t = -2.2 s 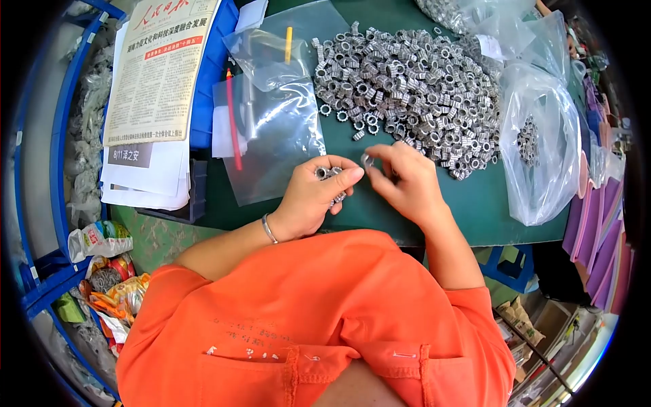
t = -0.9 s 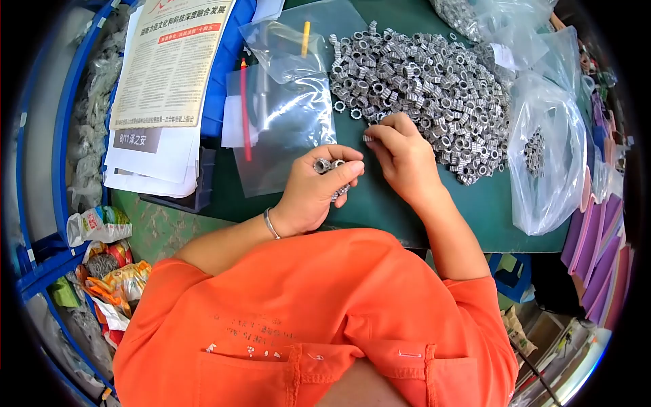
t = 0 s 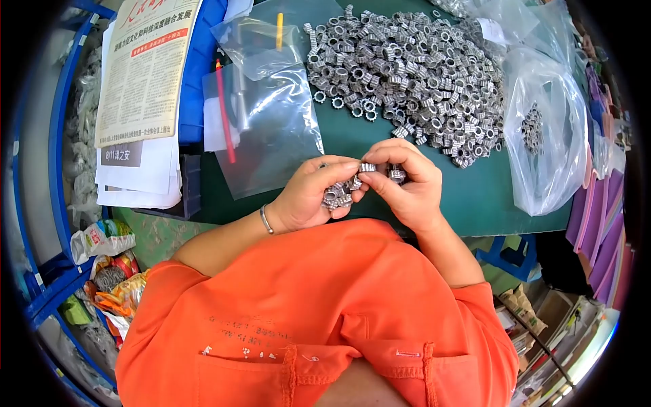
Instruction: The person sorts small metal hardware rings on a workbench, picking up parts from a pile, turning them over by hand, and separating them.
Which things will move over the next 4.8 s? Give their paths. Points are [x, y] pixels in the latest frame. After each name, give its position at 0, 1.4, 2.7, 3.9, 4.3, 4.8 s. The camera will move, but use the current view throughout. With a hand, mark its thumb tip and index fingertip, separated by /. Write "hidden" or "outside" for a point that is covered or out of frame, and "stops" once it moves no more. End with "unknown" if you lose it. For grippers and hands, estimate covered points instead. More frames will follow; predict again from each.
handful of metal rings: [339, 193] [339, 179] [338, 181] [340, 180] [341, 190] [342, 193]
small bunch of metal rings: [396, 175] [410, 168] [396, 183] [401, 191] [397, 179] [385, 182]
left hand: [347, 160]/[368, 173] [356, 172]/[362, 166] [355, 167]/[368, 159] [359, 171]/[370, 154] [354, 162]/[370, 161] [356, 158]/[367, 180]
right hand: [367, 174]/[373, 161] [382, 170]/[387, 155] [368, 184]/[369, 164] [402, 173]/[393, 170] [372, 181]/[369, 175] [364, 184]/[361, 168]

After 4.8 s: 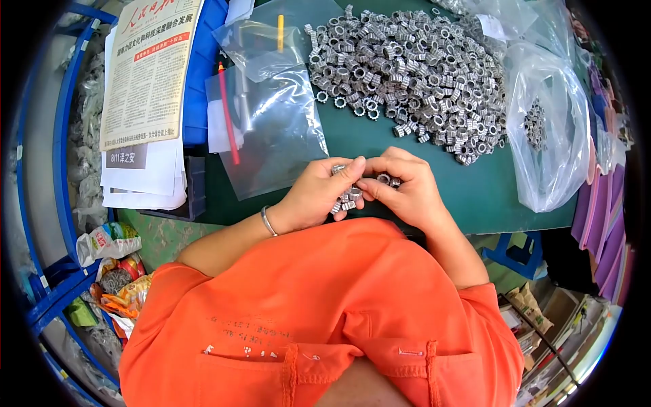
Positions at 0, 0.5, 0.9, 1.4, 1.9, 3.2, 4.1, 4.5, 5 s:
handful of metal rings: [346, 191] [346, 195] [342, 184] [340, 181] [343, 195] [335, 170] stops
small bunch of metal rings: [389, 180] [386, 180] [404, 176] [400, 180] [399, 179] [399, 181] [402, 183] [401, 172] [396, 172]
left hand: [359, 157]/[370, 178] [351, 160]/[370, 158] [354, 180]/[363, 174] [362, 172]/[364, 167] [356, 164]/[371, 173] [357, 175]/[357, 162] [355, 167]/[361, 157] [355, 164]/[360, 155] [344, 151]/[354, 140]
right hand: [368, 183]/[364, 166] [365, 183]/[363, 170] [378, 181]/[377, 170] [374, 179]/[376, 169] [371, 177]/[377, 165] [373, 178]/[375, 164] [402, 165]/[389, 157] [382, 172]/[381, 162] [386, 162]/[378, 151]

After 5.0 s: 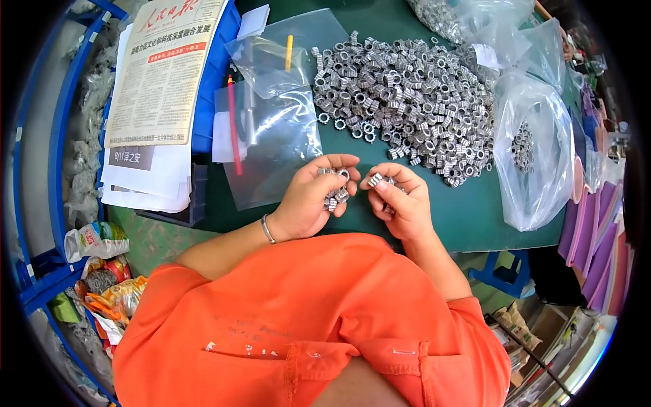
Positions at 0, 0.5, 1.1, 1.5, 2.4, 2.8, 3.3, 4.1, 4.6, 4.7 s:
left hand: [342, 169]/[352, 160] [349, 184]/[354, 173] [355, 181]/[362, 171] [359, 185]/[357, 171] [335, 159]/[354, 165] [335, 159]/[354, 159] [345, 167]/[353, 170] [344, 169]/[351, 164] [348, 168]/[351, 167] [342, 163]/[349, 165]
right hand: [379, 181]/[373, 171] [398, 176]/[391, 164] [540, 145]/[538, 142] [389, 172]/[387, 161] [370, 181]/[362, 169] [373, 183]/[371, 171] [360, 178]/[359, 164] [385, 170]/[374, 162] [382, 160]/[375, 166] [379, 161]/[374, 161]

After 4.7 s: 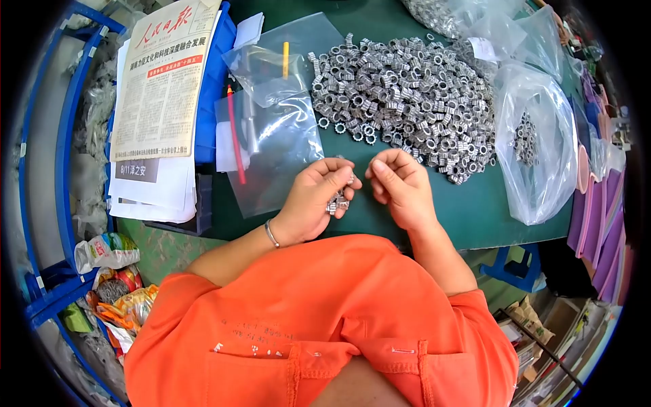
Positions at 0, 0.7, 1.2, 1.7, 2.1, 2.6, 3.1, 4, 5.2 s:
handful of metal rings: [337, 200] [295, 173] [312, 188] [322, 203] [324, 203] [332, 203] [315, 195] [324, 189] [326, 191]
ribbed metal ring: hidden [348, 168] [366, 168] [359, 174] [357, 177] [431, 106] hidden hidden hidden
small bunch of metal rings: hidden [371, 173] [378, 178] [384, 183] [382, 187] hidden hidden [391, 177] [381, 167]
left hand: [343, 167]/[350, 168] [291, 140]/[298, 134] [320, 155]/[334, 150] [334, 175]/[347, 171] [341, 175]/[350, 178] [347, 179]/[350, 177] [322, 158]/[329, 166] [349, 161]/[355, 165] [342, 170]/[352, 160]
right hand: [380, 162]/[375, 163] [345, 175]/[345, 166] [370, 169]/[364, 160] [361, 181]/[357, 168] [357, 183]/[356, 172] [434, 109]/[430, 103] outside [359, 169]/[362, 157] [358, 167]/[354, 152]

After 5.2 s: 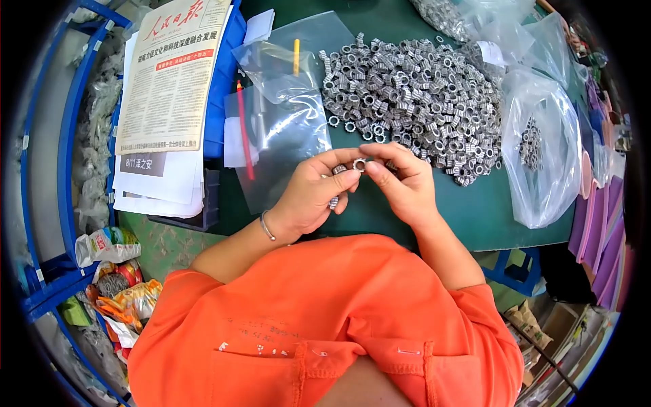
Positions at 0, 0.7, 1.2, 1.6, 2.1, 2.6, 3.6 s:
small bunch of metal rings: [392, 167] [392, 180] [389, 178] [387, 177] [400, 181] [401, 187] hidden
left hand: [354, 168]/[363, 159] [350, 166]/[364, 176] [344, 191]/[362, 159] [346, 177]/[360, 161] [360, 178]/[363, 170] [354, 177]/[365, 171] [353, 165]/[357, 163]
right hand: [369, 166]/[365, 151] [365, 179]/[367, 169] [370, 179]/[363, 167] [366, 181]/[366, 171] [373, 182]/[386, 161] [372, 180]/[375, 171] [367, 174]/[368, 163]

